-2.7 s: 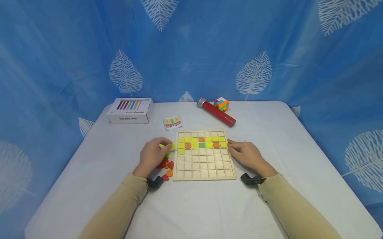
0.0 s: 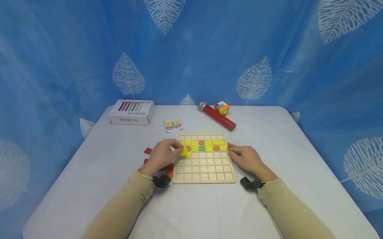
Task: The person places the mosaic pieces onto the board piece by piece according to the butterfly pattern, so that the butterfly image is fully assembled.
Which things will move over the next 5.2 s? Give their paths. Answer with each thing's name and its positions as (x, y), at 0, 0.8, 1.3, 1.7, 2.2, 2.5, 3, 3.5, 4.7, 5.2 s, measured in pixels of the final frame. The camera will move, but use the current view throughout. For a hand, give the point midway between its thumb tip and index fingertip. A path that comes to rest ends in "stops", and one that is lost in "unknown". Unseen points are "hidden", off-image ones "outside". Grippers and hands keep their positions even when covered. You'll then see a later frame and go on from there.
yellow square tile: (184, 152) (196, 155) stops
green square tile: (155, 159) (155, 159) (155, 159) (155, 158) (156, 158) (154, 153) (191, 151) (202, 154) stops
left hand: (184, 151) (196, 152) (155, 153) (154, 160) (155, 161) (155, 152) (191, 150) (202, 153) (205, 157) (171, 150)

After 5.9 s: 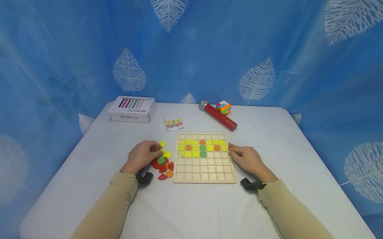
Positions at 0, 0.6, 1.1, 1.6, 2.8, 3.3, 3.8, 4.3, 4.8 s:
yellow square tile: (163, 153) (162, 154) (188, 150) (210, 153) stops
yellow square tile: (168, 155) (168, 155) (168, 155) (168, 155) (168, 155) (170, 154) (200, 153) (219, 153) (218, 155)
left hand: (162, 152) (160, 151) (188, 150) (209, 150) (164, 154) (170, 155) (200, 153) (218, 152) (215, 151)

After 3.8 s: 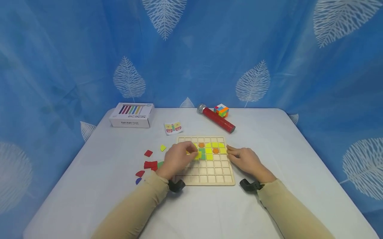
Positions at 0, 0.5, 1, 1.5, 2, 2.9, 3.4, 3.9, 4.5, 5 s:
yellow square tile: (198, 155) (217, 155) stops
yellow quarter-circle tile: (163, 148) (163, 148) (163, 148) (163, 147) (178, 149) (206, 153) (224, 156) stops
left hand: (198, 154) (216, 154) (213, 152) (164, 147) (165, 148) (203, 154) (221, 157) stops

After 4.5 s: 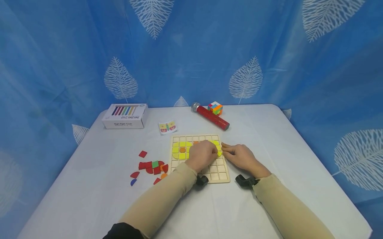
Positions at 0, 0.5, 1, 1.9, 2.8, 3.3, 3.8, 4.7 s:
red quarter-circle tile: (135, 175) (135, 175) (135, 175) hidden (176, 163) stops
red square tile: (143, 154) (143, 154) (143, 154) (143, 154) (143, 154) (143, 154) (143, 154) (152, 153)
left hand: (218, 156) (217, 153) (138, 158) (146, 168) (176, 163) (178, 165) (142, 152) (152, 153)

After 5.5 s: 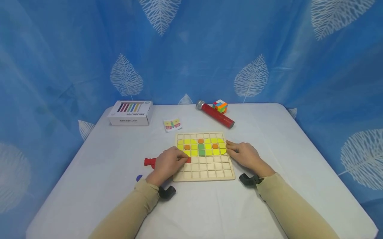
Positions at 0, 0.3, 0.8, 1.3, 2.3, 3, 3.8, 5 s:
red square tile: (147, 162) (147, 162) (147, 162) (147, 162) (148, 161) (147, 160) (193, 159) (195, 160)
left hand: (188, 160) (170, 153) (148, 164) (147, 161) (148, 163) (147, 161) (194, 157) (162, 162)

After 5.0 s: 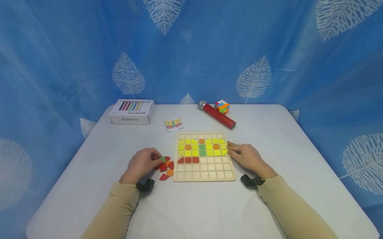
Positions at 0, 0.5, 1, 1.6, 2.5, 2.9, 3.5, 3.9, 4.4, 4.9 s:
green square tile: (163, 159) (177, 154) (204, 158) stops
red square tile: (155, 160) (155, 160) (155, 160) (155, 160) (157, 160) (162, 153) (209, 156) (212, 160) stops
left hand: (163, 162) (177, 154) (203, 158) (198, 156) (158, 162) (163, 154) (210, 155) (214, 159) (184, 150) (155, 159)

